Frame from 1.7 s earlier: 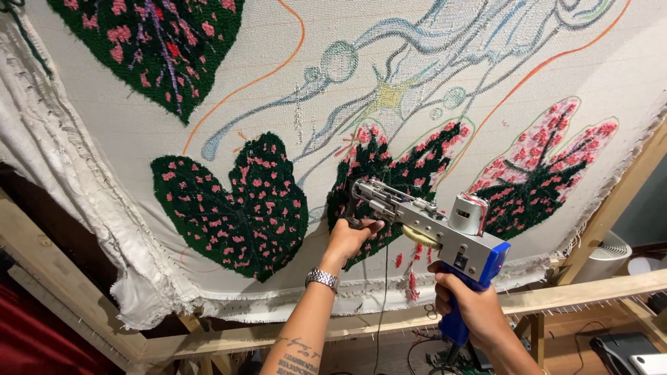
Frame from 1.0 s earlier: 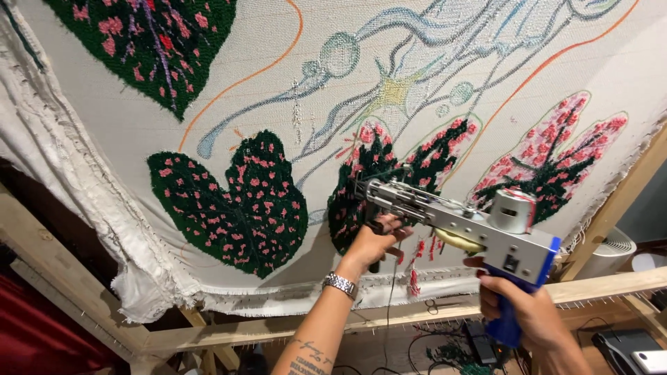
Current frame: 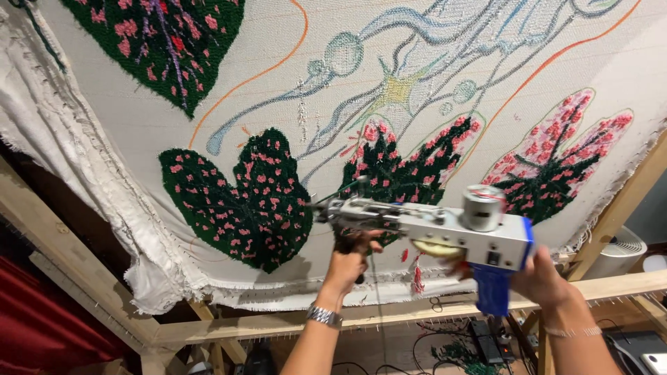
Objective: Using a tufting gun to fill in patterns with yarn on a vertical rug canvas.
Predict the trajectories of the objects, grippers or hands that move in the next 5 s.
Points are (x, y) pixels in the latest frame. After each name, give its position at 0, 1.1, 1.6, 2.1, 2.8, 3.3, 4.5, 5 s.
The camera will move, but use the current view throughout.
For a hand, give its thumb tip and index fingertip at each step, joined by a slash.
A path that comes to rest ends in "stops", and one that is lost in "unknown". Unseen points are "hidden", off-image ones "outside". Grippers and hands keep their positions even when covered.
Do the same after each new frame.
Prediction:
silver and blue tufting gun: (443, 231) (403, 234) (473, 225) (496, 223) (511, 225) (481, 227) (423, 223) (428, 220)
left hand: (364, 232)/(380, 232) (336, 232)/(351, 230) (397, 229)/(406, 230) (415, 238)/(420, 233) (412, 242)/(429, 239) (418, 235)/(413, 243) (381, 212)/(379, 219) (381, 210)/(377, 211)
right hand: (546, 251)/(470, 238) (443, 254)/(428, 239) (495, 271)/(493, 277) (520, 274)/(502, 267) (532, 277)/(505, 267) (495, 280)/(483, 274) (420, 274)/(419, 275) (422, 267)/(425, 273)

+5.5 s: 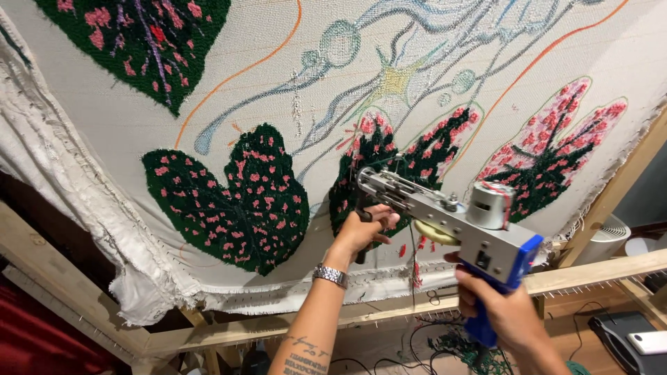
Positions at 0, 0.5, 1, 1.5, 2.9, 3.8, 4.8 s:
silver and blue tufting gun: (450, 221) (501, 236) (521, 229) (516, 222) (473, 226) (439, 219) (480, 227)
left hand: (392, 217)/(391, 208) (427, 234)/(436, 236) (431, 236)/(440, 234) (431, 240)/(435, 240) (406, 250)/(411, 249) (398, 222)/(395, 226) (410, 238)/(416, 229)
right hand: (461, 275)/(462, 273) (522, 298)/(515, 293) (547, 290)/(519, 274) (544, 280)/(522, 274) (500, 274)/(483, 270) (455, 266)/(443, 256) (503, 278)/(486, 267)

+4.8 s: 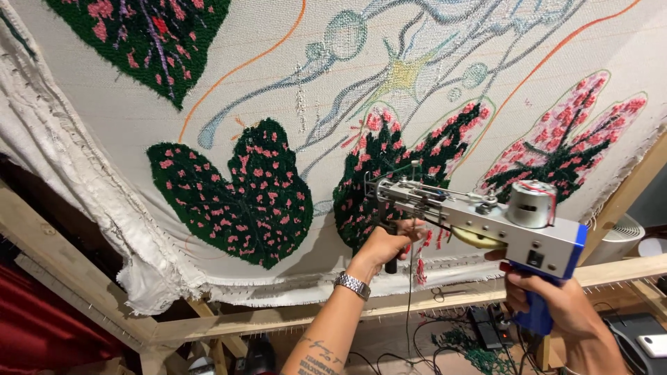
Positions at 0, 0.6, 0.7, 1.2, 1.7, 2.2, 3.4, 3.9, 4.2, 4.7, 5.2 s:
silver and blue tufting gun: (488, 225) (507, 229) (506, 228) (506, 224) (503, 229) (490, 233) (479, 234) (478, 236) (484, 234) (470, 227) (444, 225)
left hand: (416, 235)/(422, 225) (424, 246)/(428, 247) (429, 244)/(431, 247) (430, 244)/(433, 241) (423, 246)/(434, 246) (427, 237)/(430, 248) (421, 236)/(424, 247) (418, 239)/(421, 245) (424, 238)/(423, 248) (416, 230)/(415, 240) (398, 220)/(395, 224)
right hand: (510, 278)/(493, 266) (533, 283)/(514, 268) (533, 283)/(515, 272) (534, 281)/(508, 272) (533, 285)/(514, 276) (519, 289)/(504, 281) (503, 288)/(484, 278) (502, 292)/(485, 280) (512, 292)/(494, 283) (492, 283)/(476, 272) (464, 278)/(452, 264)

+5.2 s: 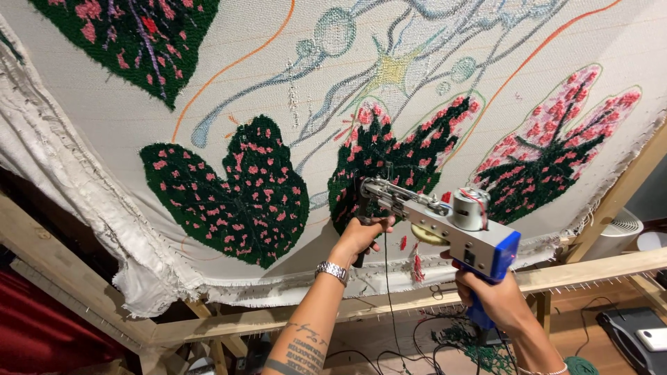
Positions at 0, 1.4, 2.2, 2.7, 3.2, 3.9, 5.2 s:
silver and blue tufting gun: (440, 222) (495, 226) (522, 231) (510, 234) (489, 236) (489, 234) (500, 233)
left hand: (394, 218)/(392, 222) (424, 231)/(425, 219) (354, 188)/(369, 195) (377, 215)/(378, 216) (419, 248)/(423, 237) (409, 247)/(423, 241) (420, 238)/(427, 235)
right hand: (459, 274)/(448, 261) (523, 283)/(506, 268) (556, 294)/(535, 281) (548, 297)/(526, 279) (526, 295)/(513, 286) (518, 289)/(502, 280) (533, 291)/(521, 281)

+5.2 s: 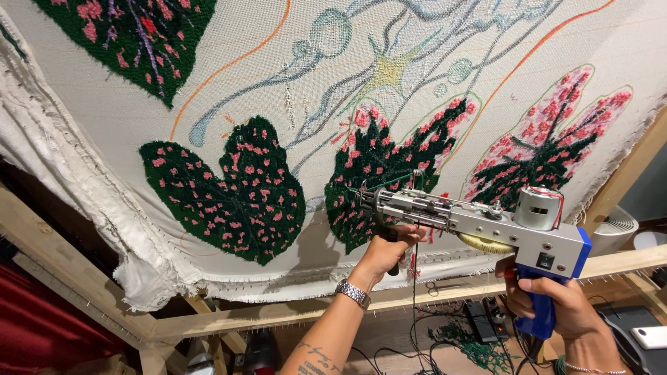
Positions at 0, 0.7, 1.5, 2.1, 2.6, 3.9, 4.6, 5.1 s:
silver and blue tufting gun: (494, 228) (497, 226) (498, 227) (500, 226) (475, 229) (435, 216) (443, 211) (486, 224)
left hand: (415, 234)/(422, 231) (412, 240)/(417, 230) (415, 234)/(419, 230) (417, 235)/(425, 236) (414, 242)/(413, 243) (395, 218)/(392, 226) (395, 214)/(387, 208) (425, 230)/(420, 219)
right hand: (526, 284)/(513, 275) (528, 282)/(507, 275) (533, 285)/(512, 277) (532, 283)/(512, 274) (506, 282)/(485, 268) (452, 269)/(445, 267) (458, 267)/(446, 260) (518, 283)/(502, 272)

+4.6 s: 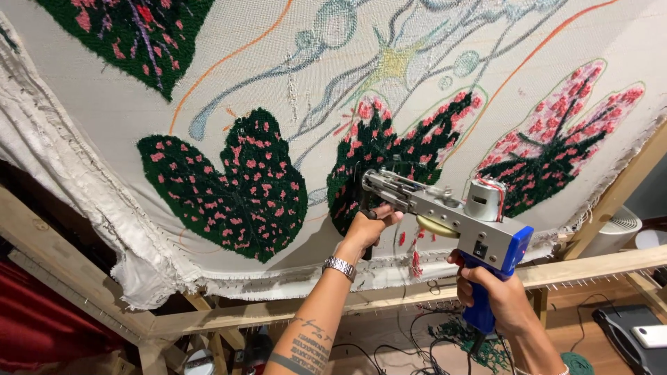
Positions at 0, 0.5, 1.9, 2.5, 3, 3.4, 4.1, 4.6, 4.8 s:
silver and blue tufting gun: (450, 214) (495, 228) (520, 224) (515, 229) (512, 232) (509, 233) (508, 222) (514, 222) (515, 221)
left hand: (400, 215)/(392, 209) (431, 233)/(426, 221) (356, 195)/(348, 200) (369, 217)/(364, 221) (363, 190)/(356, 173) (349, 190)/(355, 160) (360, 196)/(363, 198) (428, 225)/(437, 226) (426, 227)/(436, 230)
right hand: (467, 272)/(453, 264) (527, 289)/(511, 277) (557, 294)/(546, 279) (551, 295)/(541, 284) (550, 300)/(528, 287) (546, 299)/(528, 286) (554, 288)/(522, 260) (565, 288)/(538, 259) (565, 286)/(534, 252)

